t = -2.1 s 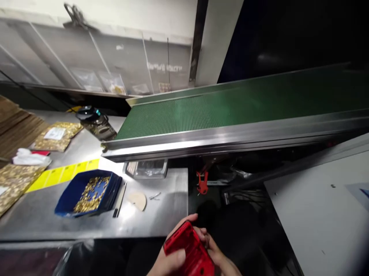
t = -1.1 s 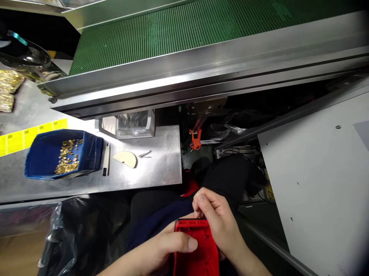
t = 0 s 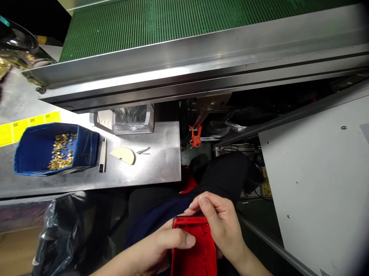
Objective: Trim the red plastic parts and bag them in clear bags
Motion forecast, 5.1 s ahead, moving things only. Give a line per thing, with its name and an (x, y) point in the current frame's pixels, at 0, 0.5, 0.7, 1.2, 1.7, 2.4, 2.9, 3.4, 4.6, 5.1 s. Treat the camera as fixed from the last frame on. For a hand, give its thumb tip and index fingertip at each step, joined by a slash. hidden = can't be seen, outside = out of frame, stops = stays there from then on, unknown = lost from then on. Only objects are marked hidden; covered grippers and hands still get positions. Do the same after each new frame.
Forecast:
red and black plastic housing: (194, 248) (192, 248) (189, 248) (152, 251) outside (150, 268) (152, 270) (163, 265) (164, 261) (162, 241)
metal nail clipper: (144, 151) (144, 151) (144, 151) (144, 151) (144, 151) (155, 233) (157, 240) (177, 221) (177, 222) (168, 246)
left hand: (193, 247)/(213, 226) (192, 245)/(212, 231) (191, 244)/(210, 232) (141, 214)/(170, 215) outside/(126, 224) outside/(167, 232) outside/(172, 242) outside/(179, 240) outside/(183, 235) outside/(174, 219)
right hand: (202, 197)/(193, 213) (203, 199)/(193, 210) (208, 193)/(201, 206) (182, 173)/(182, 172) (145, 156)/(145, 153) (161, 241)/(155, 236) (163, 247)/(156, 246) (179, 230)/(173, 224) (182, 231)/(175, 225) (170, 255)/(164, 250)

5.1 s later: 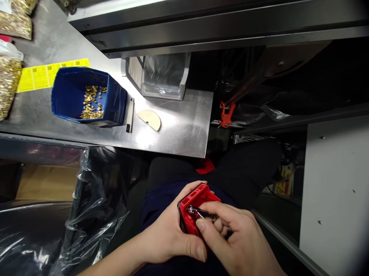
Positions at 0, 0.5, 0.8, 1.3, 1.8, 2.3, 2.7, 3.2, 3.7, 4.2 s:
red and black plastic housing: (196, 207) (200, 214) (196, 214) (167, 204) (178, 179) (193, 184) (191, 184) (183, 177) (180, 180) (173, 184)
metal nail clipper: (199, 212) (210, 204) (218, 162) (183, 137) stops
left hand: (212, 265)/(207, 189) (204, 253)/(207, 185) (185, 216)/(198, 180) (145, 182)/(184, 167) (166, 160)/(185, 160) (186, 194)/(191, 164) (184, 196)/(190, 162) (175, 187)/(178, 160) (170, 161)/(189, 163) (157, 168)/(176, 156)
right hand: (202, 222)/(196, 215) (211, 211)/(205, 210) (216, 168)/(215, 165) (183, 141)/(185, 129) (186, 208)/(180, 197) (202, 176)/(204, 191) (200, 181)/(197, 192) (200, 171)/(186, 171) (187, 174)/(179, 171) (185, 173)/(180, 179)

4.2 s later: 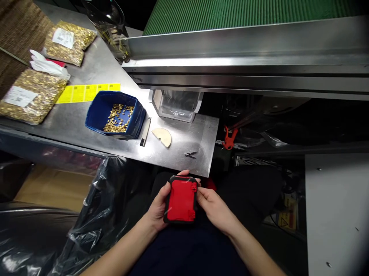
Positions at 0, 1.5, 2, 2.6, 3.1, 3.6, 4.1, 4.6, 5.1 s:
red and black plastic housing: (182, 200) (186, 227) (186, 228) (183, 226) (184, 224) (185, 223) (186, 222) (186, 219) (190, 225)
cream half-round pad: (163, 136) (193, 234) (195, 234) (193, 214) (196, 218) (198, 216) (194, 213) (191, 223) (196, 238)
left hand: (171, 182)/(186, 173) (183, 197)/(194, 199) (183, 195)/(193, 199) (182, 195)/(191, 202) (182, 194)/(192, 204) (183, 194)/(192, 201) (184, 190)/(194, 205) (185, 189)/(196, 210) (193, 190)/(199, 214)
right hand: (194, 190)/(188, 195) (204, 240)/(206, 244) (203, 233)/(205, 236) (200, 229)/(203, 233) (204, 229)/(206, 233) (203, 228)/(207, 232) (201, 228)/(205, 231) (200, 230)/(208, 231) (204, 236)/(210, 239)

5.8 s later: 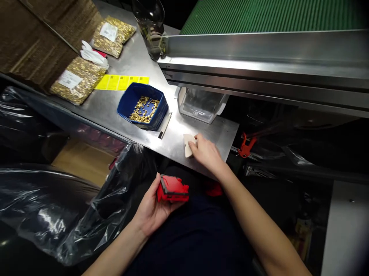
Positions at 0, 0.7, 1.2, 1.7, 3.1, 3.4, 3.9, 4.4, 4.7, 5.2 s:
red and black plastic housing: (173, 189) (170, 194) (167, 196) (174, 197) (173, 188) (176, 186) (178, 185) (181, 186) (182, 183) (181, 182)
orange air blow gun: (247, 146) (245, 148) (246, 179) (206, 204) (244, 146) (245, 145) (253, 146) stops
left hand: (163, 176)/(176, 181) (168, 179)/(166, 179) (167, 186)/(173, 175) (175, 188)/(179, 176) (171, 175)/(189, 175) (174, 172)/(193, 176) (176, 172)/(195, 177) (178, 172)/(191, 177) (180, 171)/(196, 175) (179, 171)/(194, 176)
right hand: (194, 143)/(197, 142) (252, 151)/(243, 141) (250, 177)/(239, 173) (217, 209)/(216, 208) (250, 147)/(246, 136) (251, 150)/(250, 139) (259, 153)/(260, 144) (194, 178)/(193, 164) (216, 174)/(209, 167) (205, 174)/(206, 162)

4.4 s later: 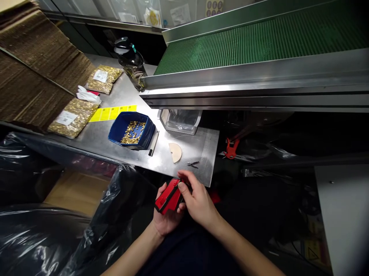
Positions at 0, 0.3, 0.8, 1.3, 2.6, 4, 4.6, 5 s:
red and black plastic housing: (171, 196) (172, 194) (172, 193) (171, 191) (187, 202) (193, 207) (192, 198) (193, 203)
left hand: (169, 184)/(180, 186) (170, 182)/(185, 183) (170, 184)/(184, 185) (169, 184)/(180, 183) (178, 190)/(191, 193) (198, 224)/(194, 189) (195, 213)/(188, 179) (181, 187)/(189, 181)
right hand: (179, 185)/(178, 173) (198, 178)/(191, 173) (189, 179)/(189, 169) (184, 189)/(186, 171) (184, 201)/(183, 180) (208, 222)/(200, 216) (195, 220)/(192, 223) (194, 216)/(192, 220)

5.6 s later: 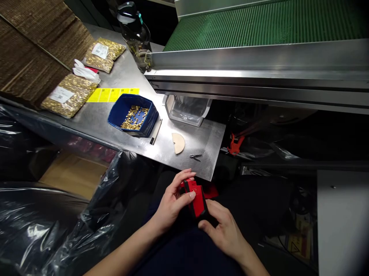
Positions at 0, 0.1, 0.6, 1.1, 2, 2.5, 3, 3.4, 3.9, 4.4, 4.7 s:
red and black plastic housing: (195, 199) (195, 197) (179, 193) (177, 181) (186, 154) (183, 148) (176, 153) stops
left hand: (195, 193)/(195, 176) (194, 191)/(194, 174) (180, 180)/(181, 171) (180, 169)/(183, 160) (191, 158)/(191, 143) (190, 160)/(191, 147) (154, 131)/(157, 132) (153, 116)/(154, 119) unknown
right hand: (199, 222)/(194, 213) (199, 219)/(194, 215) (199, 177)/(197, 177) (200, 155)/(197, 160) (205, 155)/(203, 151) (211, 153)/(211, 150) (235, 177)/(238, 165) (229, 180)/(226, 176) (229, 181)/(224, 179) (230, 178)/(225, 177) (216, 161)/(209, 161)

